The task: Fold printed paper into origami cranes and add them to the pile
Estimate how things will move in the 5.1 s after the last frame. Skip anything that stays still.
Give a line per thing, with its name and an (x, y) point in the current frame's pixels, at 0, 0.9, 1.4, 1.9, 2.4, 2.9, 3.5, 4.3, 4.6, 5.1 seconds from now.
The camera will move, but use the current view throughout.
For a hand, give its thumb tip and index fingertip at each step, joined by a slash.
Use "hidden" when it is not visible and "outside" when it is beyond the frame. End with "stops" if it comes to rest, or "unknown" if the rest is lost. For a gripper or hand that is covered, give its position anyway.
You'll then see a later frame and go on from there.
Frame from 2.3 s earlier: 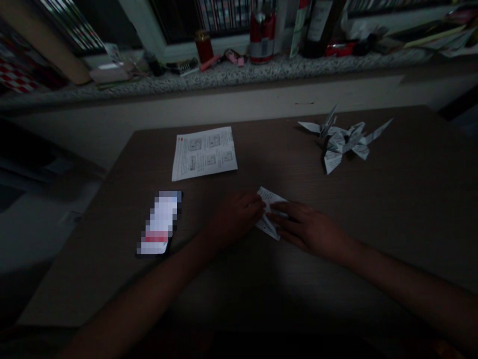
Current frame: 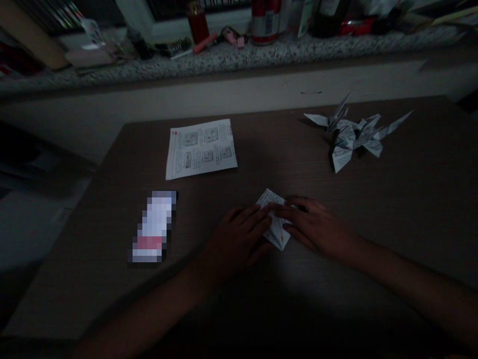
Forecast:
left hand: (272, 245)/(273, 220) (266, 262)/(281, 235) (269, 271)/(278, 236) (271, 276)/(281, 239) (270, 279)/(282, 243) (272, 277)/(284, 242) (271, 256)/(275, 222) (267, 256)/(275, 225) (268, 275)/(278, 240) (273, 286)/(284, 248)

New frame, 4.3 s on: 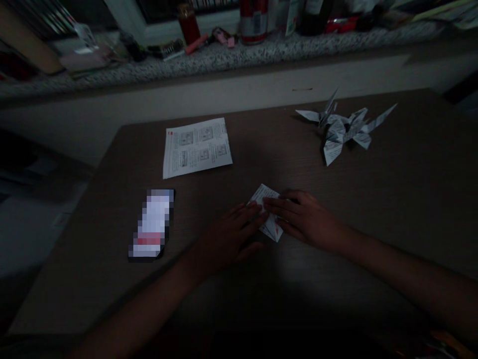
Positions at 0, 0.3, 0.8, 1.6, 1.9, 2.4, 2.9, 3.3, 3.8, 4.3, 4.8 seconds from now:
left hand: (263, 248)/(270, 218) (264, 265)/(273, 232) (268, 276)/(279, 239) (268, 275)/(280, 239) (266, 266)/(275, 231) (257, 246)/(267, 225) (245, 217)/(255, 202) (246, 213)/(252, 198) (261, 248)/(269, 222) (262, 249)/(269, 219) (265, 251)/(269, 218)
right hand: (278, 222)/(263, 208) (279, 222)/(263, 207) (279, 222)/(264, 207) (279, 222)/(264, 208) (278, 223)/(264, 205) (273, 232)/(264, 205) (274, 232)/(264, 206) (273, 232)/(263, 205) (273, 231)/(265, 206) stops

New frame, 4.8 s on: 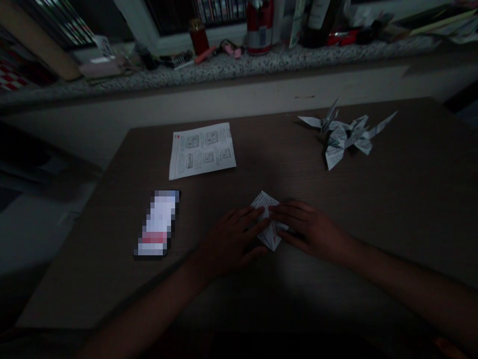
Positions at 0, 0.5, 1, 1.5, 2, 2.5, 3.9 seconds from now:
small folded printed paper: (268, 219) (264, 213) (259, 215) (264, 217) stops
right hand: (279, 233)/(267, 219) (283, 225)/(274, 212) (286, 224)/(276, 210) (284, 219)/(274, 201) (282, 215)/(273, 198) (283, 212)/(273, 198) (275, 193)/(276, 195)

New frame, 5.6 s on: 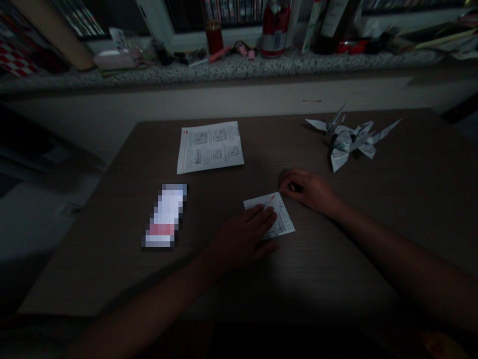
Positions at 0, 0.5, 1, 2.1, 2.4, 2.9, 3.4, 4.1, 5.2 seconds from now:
small folded printed paper: (270, 214) (269, 215) (268, 214) (271, 214) (274, 213) (282, 205) (282, 202) (277, 203) (274, 203)
left hand: (277, 248)/(277, 217) (277, 249)/(277, 217) (276, 246)/(277, 215) (262, 235)/(270, 217) (260, 231)/(270, 218) (256, 208)/(256, 199) (264, 221)/(273, 204) (269, 235)/(278, 215) (272, 245)/(282, 224)
right hand: (282, 191)/(282, 191) (281, 194)/(282, 195) (285, 224)/(273, 208) (288, 228)/(275, 214) (290, 224)/(278, 216) (298, 208)/(293, 210) (292, 198)/(287, 192) (303, 205)/(289, 197) (300, 200)/(289, 197)

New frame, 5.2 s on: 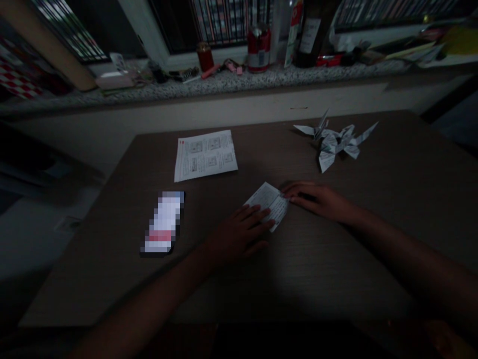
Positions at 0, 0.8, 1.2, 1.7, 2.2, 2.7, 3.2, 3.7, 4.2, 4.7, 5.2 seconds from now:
left hand: (267, 246)/(277, 225) (267, 238)/(274, 219) (268, 237)/(274, 220) (270, 236)/(276, 216) (269, 237)/(275, 217) (270, 238)/(275, 217) (270, 238)/(275, 217) (269, 237)/(275, 215) (265, 243)/(275, 223) (264, 244)/(276, 225) (263, 246)/(272, 228)
right hand: (291, 201)/(281, 199) (275, 194)/(276, 197) (273, 195)/(276, 196) (273, 193)/(276, 195) (272, 193)/(276, 195) (281, 208)/(272, 199) (282, 214)/(268, 201) (283, 216)/(268, 205) (281, 214)/(268, 206) (279, 213)/(268, 206) (277, 213)/(268, 206)

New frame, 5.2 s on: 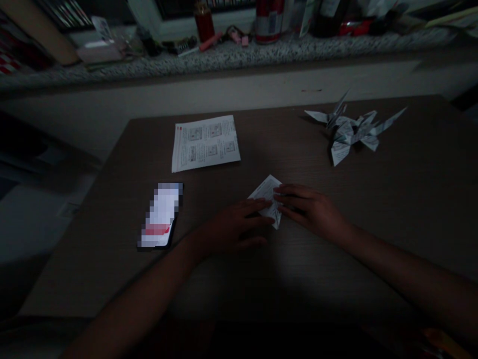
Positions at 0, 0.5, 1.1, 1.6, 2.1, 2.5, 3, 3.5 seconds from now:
left hand: (265, 243)/(276, 224) (270, 253)/(286, 228) (268, 250)/(282, 227) (268, 250)/(281, 223) (266, 238)/(280, 221) (266, 249)/(279, 236) stops

